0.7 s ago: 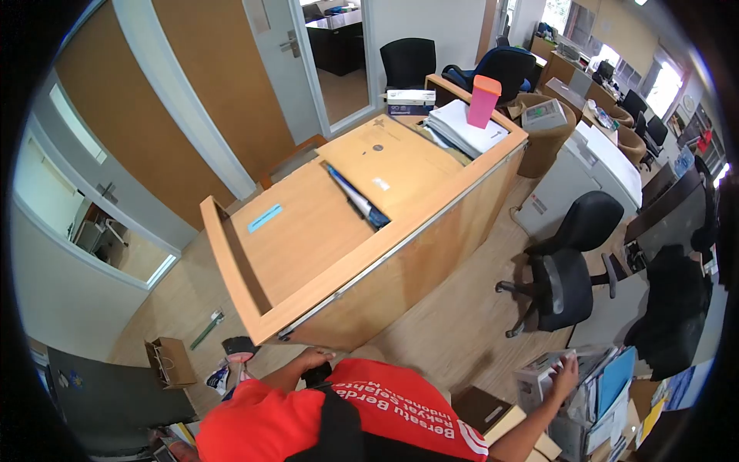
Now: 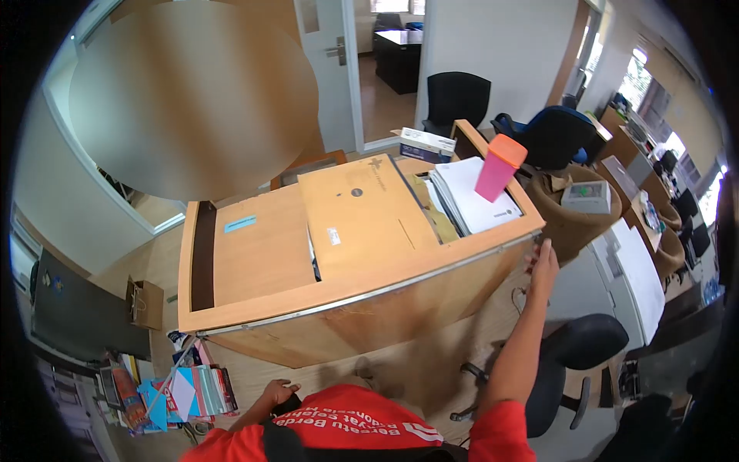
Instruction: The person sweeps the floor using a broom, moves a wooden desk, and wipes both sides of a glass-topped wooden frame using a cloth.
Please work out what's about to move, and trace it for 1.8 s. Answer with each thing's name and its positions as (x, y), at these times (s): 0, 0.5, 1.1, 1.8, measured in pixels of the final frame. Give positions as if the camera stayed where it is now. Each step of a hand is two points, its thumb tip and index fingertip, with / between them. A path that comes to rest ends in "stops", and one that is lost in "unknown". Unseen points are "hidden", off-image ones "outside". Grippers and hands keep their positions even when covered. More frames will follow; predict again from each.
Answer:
pink plastic container with orange lid: (499, 169) (498, 168) (398, 160) (262, 268)
left hand: (299, 386)/(290, 383) (301, 424)/(297, 424) (255, 385)/(253, 394) (196, 333)/(201, 335)
right hand: (548, 244)/(539, 245) (522, 156)/(514, 166) (426, 156)/(426, 156) (263, 283)/(262, 272)

